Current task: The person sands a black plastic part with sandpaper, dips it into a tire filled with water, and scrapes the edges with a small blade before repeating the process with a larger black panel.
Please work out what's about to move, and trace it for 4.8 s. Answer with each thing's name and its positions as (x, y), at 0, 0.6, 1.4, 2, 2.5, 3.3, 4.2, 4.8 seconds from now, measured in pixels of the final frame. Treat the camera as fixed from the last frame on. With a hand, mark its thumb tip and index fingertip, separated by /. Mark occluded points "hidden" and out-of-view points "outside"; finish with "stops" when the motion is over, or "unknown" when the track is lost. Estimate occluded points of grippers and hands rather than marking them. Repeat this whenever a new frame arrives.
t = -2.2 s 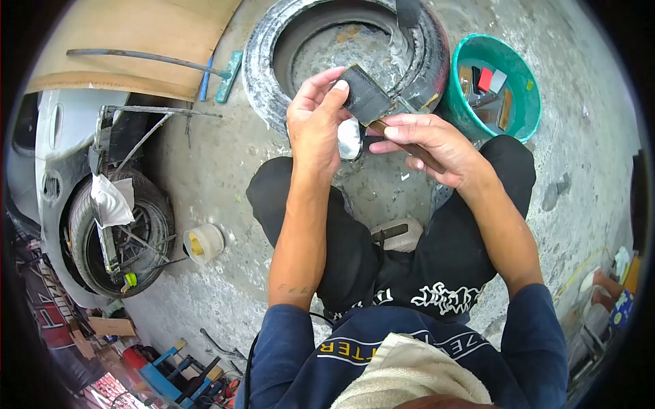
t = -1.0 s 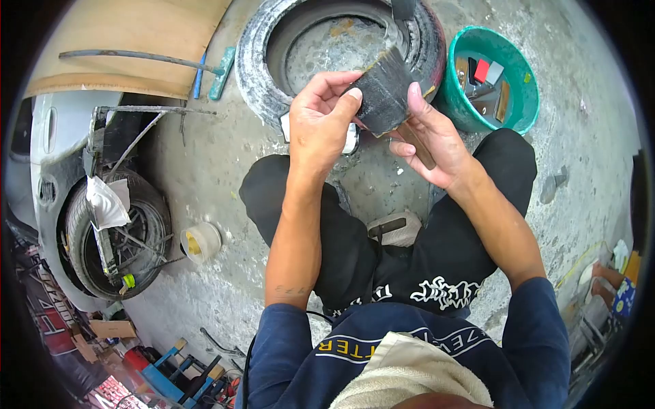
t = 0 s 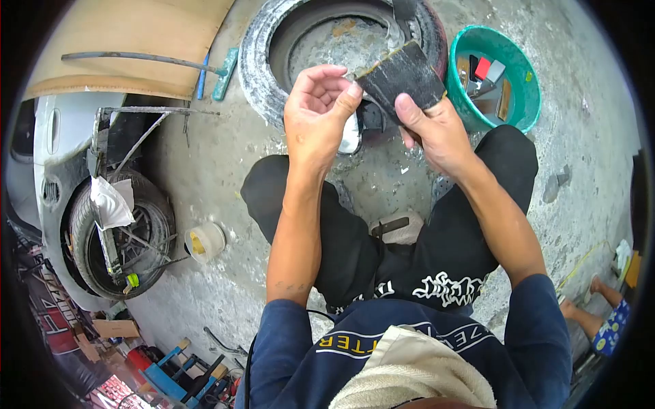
black sandpaper sheet: (402, 82) (391, 114) (387, 96) (399, 111) (409, 114) (412, 112) (398, 118) (396, 121)
flat brown sanding stick: (413, 135) (419, 143) (425, 140) hidden hidden hidden (434, 133) hidden
left hand: (358, 87)/(341, 66) (355, 96)/(350, 91) (354, 90)/(347, 76) (380, 109)/(380, 102) (379, 112)/(375, 107) (393, 106)/(379, 81) (375, 108)/(376, 93) (376, 104)/(372, 95)
right hand: (398, 91)/(389, 122) (395, 110)/(386, 107) (401, 99)/(383, 95) (402, 131)/(396, 117) (404, 141)/(406, 123) (423, 113)/(415, 91) (408, 133)/(405, 116) (410, 132)/(396, 115)

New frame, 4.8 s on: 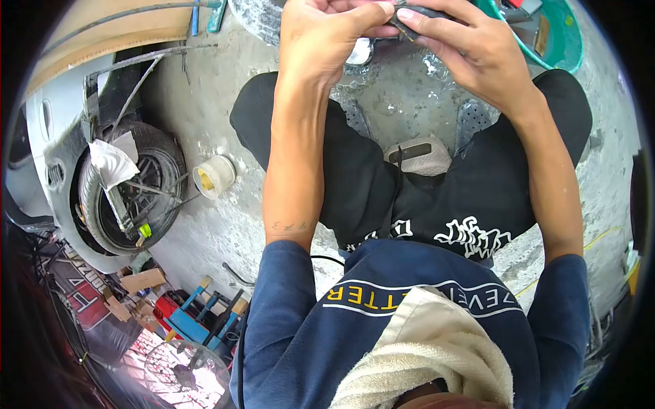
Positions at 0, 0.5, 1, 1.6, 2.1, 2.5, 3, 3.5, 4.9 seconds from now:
black sandpaper sheet: (411, 22) (415, 20) (406, 29) (446, 35) (443, 35) (403, 30) (409, 27) (424, 23) (409, 29)
black plastic part with white face: (360, 51) (360, 51) (360, 51) (360, 51) (360, 51) (360, 51) (360, 51) hidden (380, 32)
left hand: (383, 2)/outside (395, 15)/outside (398, 27)/(406, 2) (407, 28)/(415, 17) (402, 20)/(409, 14) (385, 26)/(389, 20) (392, 27)/(398, 16) (396, 7)/outside (378, 60)/(363, 30)
right hand: (430, 37)/(410, 12) (429, 34)/(415, 8) (436, 48)/(414, 27) (436, 57)/(432, 17) (435, 48)/(432, 25) (414, 42)/(411, 32) (420, 34)/(416, 15) (440, 23)/(425, 16) (420, 33)/(416, 28)

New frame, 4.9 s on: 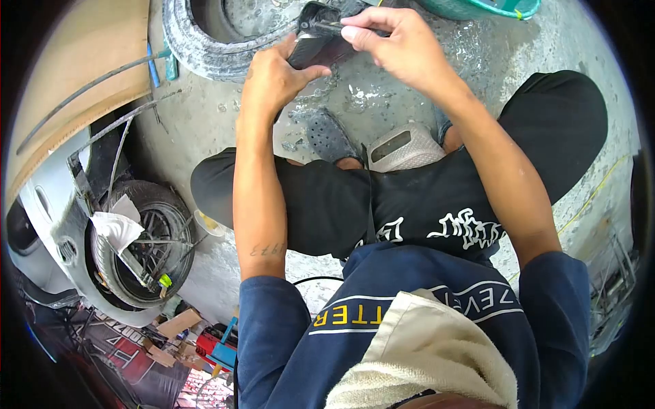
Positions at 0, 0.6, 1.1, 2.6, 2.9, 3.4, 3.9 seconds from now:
black sandpaper sheet: (336, 27) (331, 41) (328, 42) (324, 49) (327, 48) (326, 52) (323, 53)
black plastic part with white face: (312, 39) (314, 52) (311, 51) (314, 57) (316, 58) (314, 58) (309, 56)
left hand: (322, 67)/(298, 41) (312, 70)/(303, 52) (315, 74)/(305, 59) (323, 74)/(307, 67) (316, 72)/(303, 62) (311, 76)/(300, 69) (311, 73)/(296, 64)
right hand: (348, 26)/(344, 22) (339, 41)/(338, 31) (336, 48)/(339, 43) (338, 53)/(341, 54) (337, 47)/(339, 48) (338, 51)/(343, 56) (334, 60)/(331, 50)

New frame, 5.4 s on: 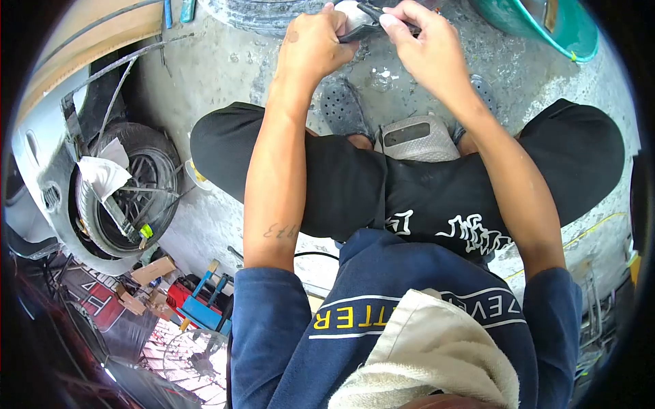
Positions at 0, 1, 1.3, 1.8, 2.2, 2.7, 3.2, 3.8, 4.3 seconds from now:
left hand: (351, 39)/(342, 13) (346, 39)/(336, 32) (344, 37)/(332, 30) (347, 36)/(332, 27) (347, 37)/(334, 29) (350, 32)/(340, 23) (352, 39)/(339, 19) (348, 40)/(332, 27) (355, 17)/outside
right hand: (390, 17)/(390, 22) (389, 18)/(389, 21) (387, 9)/(390, 14) (391, 13)/(391, 18) (385, 24)/(388, 28) (388, 13)/(384, 17) (381, 18)/(382, 13) (404, 19)/(409, 24) (458, 11)/(456, 26)

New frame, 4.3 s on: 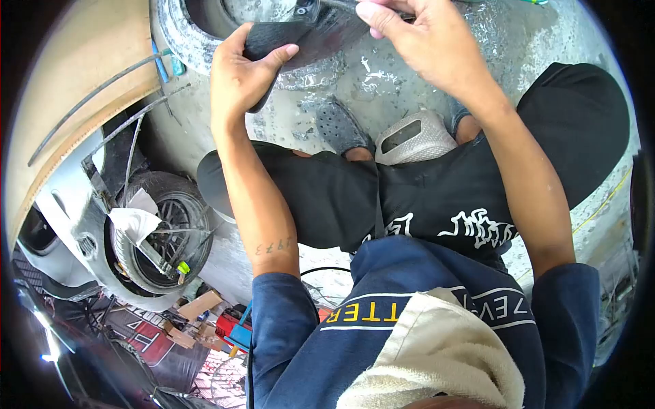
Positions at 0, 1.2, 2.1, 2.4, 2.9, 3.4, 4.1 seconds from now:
black sandpaper sheet: hidden (333, 27) outside (349, 4) (347, 23) (346, 30) (349, 43)
black plastic part with white face: (297, 41) (250, 83) (270, 69) (279, 64) (327, 44) (339, 46) (338, 50)
left hand: (296, 47)/(277, 36) outside/(285, 19) outside/(293, 9) (327, 2)/(314, 15) (366, 76)/(322, 48) (344, 67)/(328, 51) (342, 68)/(323, 54)
right hand: (368, 6)/(375, 21) (342, 20)/(352, 36) (353, 10)/(358, 13) (368, 3)/(370, 7) (346, 24)/(349, 19) (358, 34)/(360, 28) (359, 52)/(361, 42)

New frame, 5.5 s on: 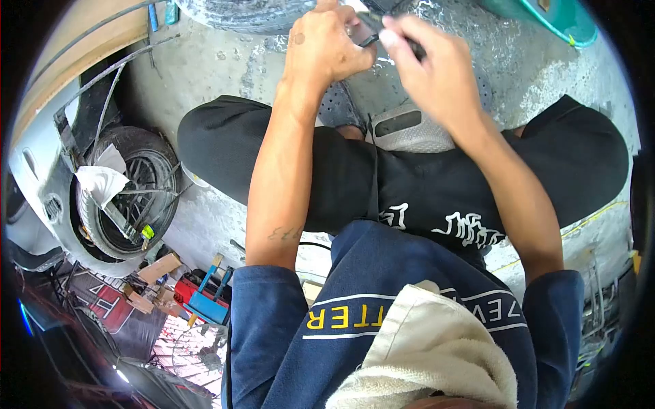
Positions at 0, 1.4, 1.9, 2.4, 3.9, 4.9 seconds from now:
black sandpaper sheet: (376, 25) (378, 34) (380, 11) (382, 14) (372, 6) (378, 21)
black plastic part with white face: (361, 29) (364, 24) (365, 18) (369, 21) (364, 9) (364, 4)
left hand: (367, 39)/(359, 13) (366, 34)/(349, 13) (358, 41)/(343, 14) (360, 43)/(348, 19) (358, 42)/(344, 23) (350, 45)/(340, 29)
right hand: (386, 34)/(388, 21) (391, 45)/(392, 35) (394, 25)/(393, 20) (396, 25)/(395, 19) (387, 17)/(388, 15) (388, 32)/(391, 37)

